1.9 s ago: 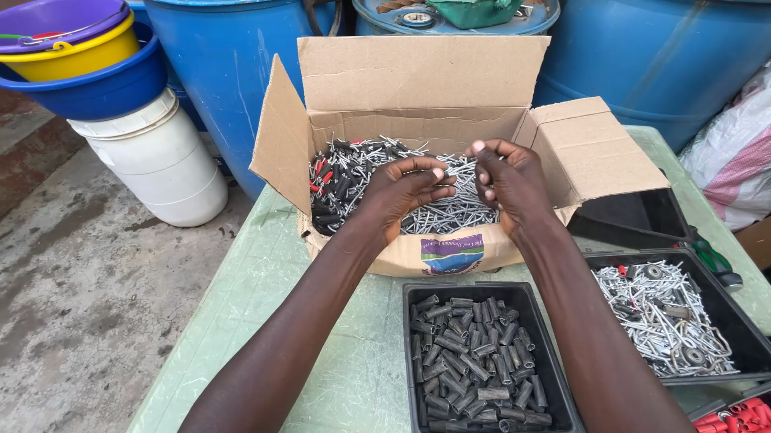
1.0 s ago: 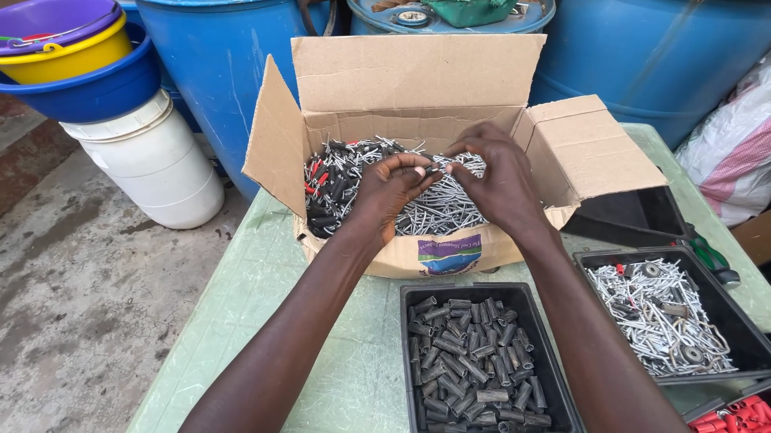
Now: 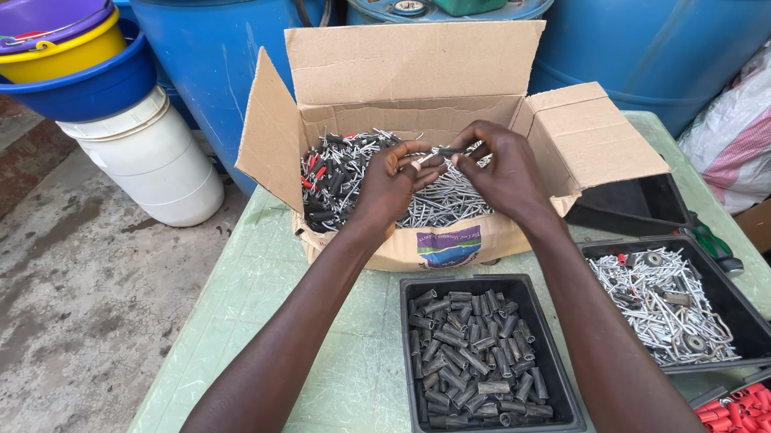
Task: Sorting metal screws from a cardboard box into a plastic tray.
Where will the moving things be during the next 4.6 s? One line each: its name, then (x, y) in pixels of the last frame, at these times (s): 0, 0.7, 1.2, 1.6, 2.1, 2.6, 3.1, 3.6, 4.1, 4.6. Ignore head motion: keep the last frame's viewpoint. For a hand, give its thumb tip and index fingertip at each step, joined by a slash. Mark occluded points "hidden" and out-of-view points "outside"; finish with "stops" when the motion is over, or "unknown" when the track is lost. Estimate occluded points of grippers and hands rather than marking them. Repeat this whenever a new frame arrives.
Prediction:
black cable sleeve: (443, 152) (449, 146) (463, 270) hidden hidden hidden hidden hidden hidden hidden
black cable sleeve: hidden hidden hidden hidden hidden (438, 156) (439, 157) (459, 143) (460, 151) (454, 152)
short white wire pieces: hidden hidden hidden hidden hidden (450, 152) (431, 164) (437, 155) (418, 136) (409, 128)
left hand: (417, 167)/(432, 146) (449, 154)/(447, 134) (373, 132)/(380, 117) (368, 135)/(366, 116) (387, 140)/(393, 124) (429, 164)/(437, 163) (429, 167)/(437, 152) (430, 160)/(436, 154) (404, 145)/(418, 141) (398, 144)/(410, 130)
right hand: (458, 159)/(452, 148) (451, 157)/(449, 141) (469, 279)/(464, 277) (418, 187)/(405, 183) (421, 189)/(415, 188) (459, 154)/(454, 150) (446, 160)/(438, 143) (460, 148)/(456, 139) (455, 150)/(454, 149) (452, 163)/(449, 147)

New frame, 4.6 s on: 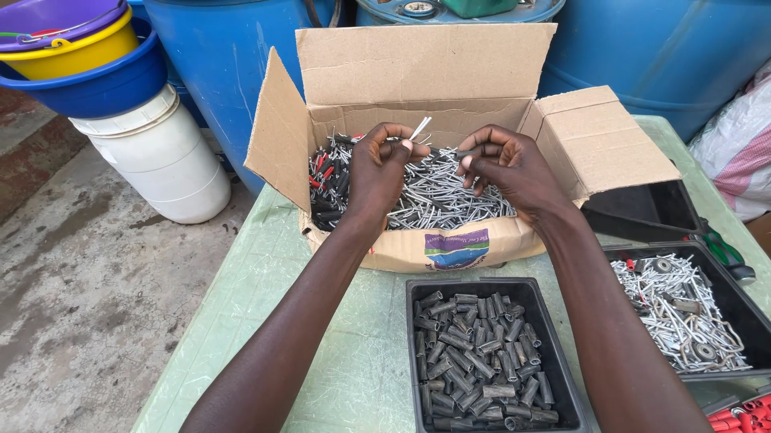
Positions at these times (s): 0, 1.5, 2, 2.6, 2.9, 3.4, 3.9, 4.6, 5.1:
black cable sleeve: hidden hidden hidden hidden (442, 165) (495, 139) (467, 290) hidden hidden
short white wire pieces: hidden hidden hidden hidden (436, 162) (435, 139) (433, 137) (448, 153) hidden
left hand: (406, 146)/(418, 132) (456, 183)/(460, 182) (438, 197)/(442, 194) (429, 188)/(437, 188) (436, 165)/(443, 153) (418, 144)/(427, 138) (417, 143)/(425, 138) (441, 149)/(445, 144) (359, 121)/(368, 110)
right hand: (461, 166)/(457, 150) (488, 215)/(475, 209) (482, 183)/(470, 178) (462, 181)/(448, 175) (445, 172)/(439, 159) (499, 126)/(480, 149) (466, 273)/(458, 263) (463, 152)/(451, 147) (502, 151)/(506, 148)

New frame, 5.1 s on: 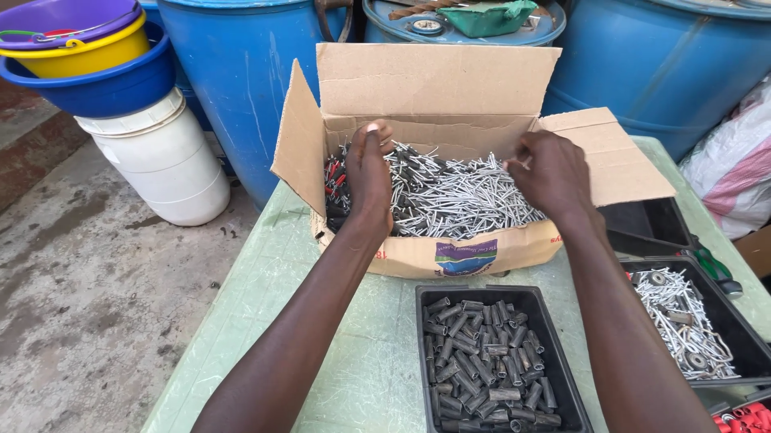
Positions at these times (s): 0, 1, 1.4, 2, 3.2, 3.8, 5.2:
black cable sleeve: hidden (455, 149) (450, 169) (456, 197) (455, 193) (458, 200) hidden
short white wire pieces: hidden (440, 133) (444, 139) (523, 156) (507, 184) (511, 194) (528, 179)
left hand: (377, 132)/(385, 122) (446, 161)/(451, 147) (447, 165)/(457, 156) (462, 189)/(467, 181) (460, 188)/(468, 185) (463, 196)/(473, 192) (465, 186)/(468, 168)
right hand: (510, 166)/(514, 163) (465, 164)/(463, 162) (472, 157)/(470, 158) (523, 139)/(517, 141) (496, 152)/(481, 155) (490, 151)/(487, 157) (532, 140)/(525, 155)

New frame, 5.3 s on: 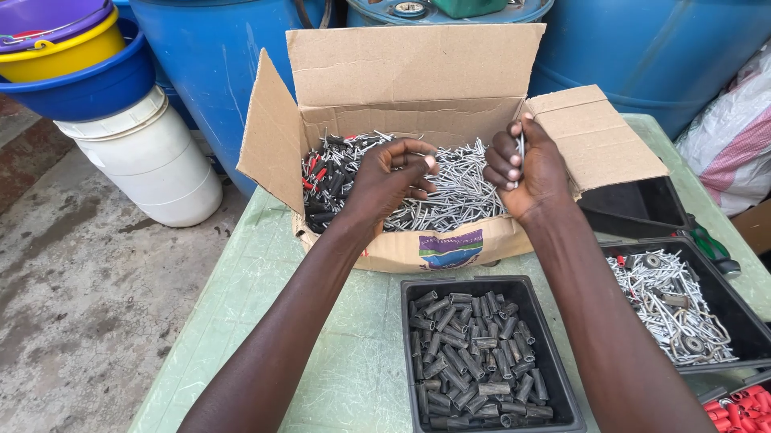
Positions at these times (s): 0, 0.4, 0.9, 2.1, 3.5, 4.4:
left hand: (433, 164)/(437, 149) (425, 159)/(429, 152) (422, 161)/(431, 151) (392, 144)/(396, 139) (417, 146)/(418, 129) (440, 169)/(441, 150)
right hand: (524, 119)/(512, 132) (469, 60)/(472, 105) (479, 172)/(465, 161) (472, 269)/(466, 256) (441, 157)/(438, 138) (463, 155)/(463, 143)

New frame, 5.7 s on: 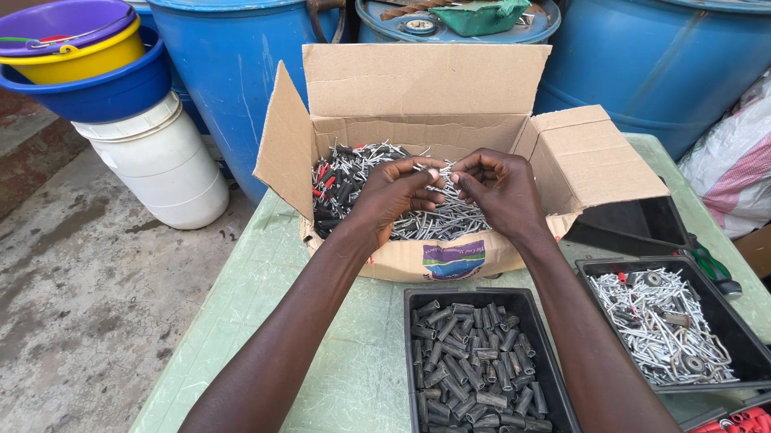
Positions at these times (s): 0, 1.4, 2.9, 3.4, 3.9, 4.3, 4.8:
black cable sleeve: (438, 176) (438, 180) (431, 182) (443, 185) (442, 193) (441, 187) (436, 187)
short white wire pieces: hidden (465, 167) (501, 183) (493, 187) (486, 192) stops
left hand: (438, 177)/(444, 165) (442, 184)/(450, 170) (437, 186)/(446, 174) (438, 188)/(447, 176) (435, 194)/(445, 183) (438, 194)/(449, 178) (433, 189)/(442, 177)
right hand: (457, 176)/(450, 170) (476, 154)/(475, 155) (498, 152)/(495, 152) (452, 179)/(451, 169) (455, 186)/(452, 178) (462, 181)/(456, 171) (461, 177)/(460, 172)

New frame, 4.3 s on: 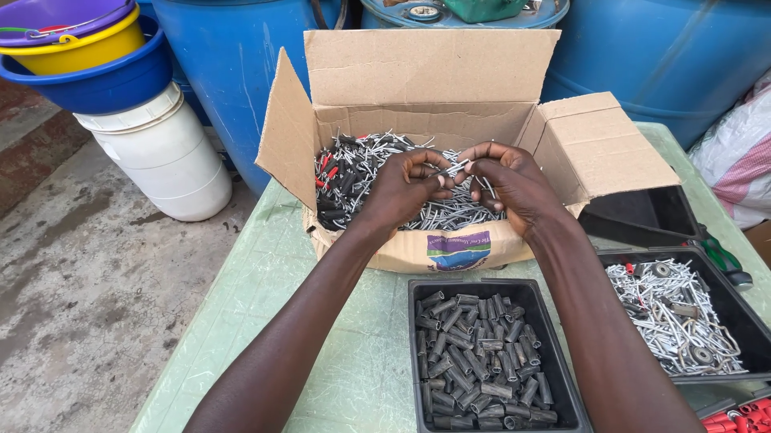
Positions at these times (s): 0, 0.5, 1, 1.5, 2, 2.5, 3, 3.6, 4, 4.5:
black cable sleeve: (445, 177) (440, 178) (431, 157) (446, 160) hidden hidden hidden hidden hidden hidden
short white wire pieces: (484, 185) (489, 186) (491, 152) (492, 151) (499, 116) hidden hidden hidden hidden hidden
black cable piece with white wires: hidden hidden hidden hidden hidden hidden (499, 148) (504, 114) (500, 139) (480, 152)
left hand: (442, 184)/(453, 168) (437, 179)/(446, 167) (429, 164)/(441, 160) (444, 170)/(451, 157) (427, 156)/(434, 152) (429, 155)/(436, 153) (429, 158)/(436, 154) (432, 159)/(441, 152) (438, 169)/(446, 153) (446, 180)/(446, 154)
right hand: (466, 171)/(460, 161) (465, 167)/(465, 162) (488, 150)/(484, 142) (491, 146)/(485, 140) (509, 111)/(508, 107) (478, 164)/(469, 158) (504, 132)/(495, 129) (509, 102)/(498, 99) (501, 124)/(486, 127) (439, 162)/(439, 155)

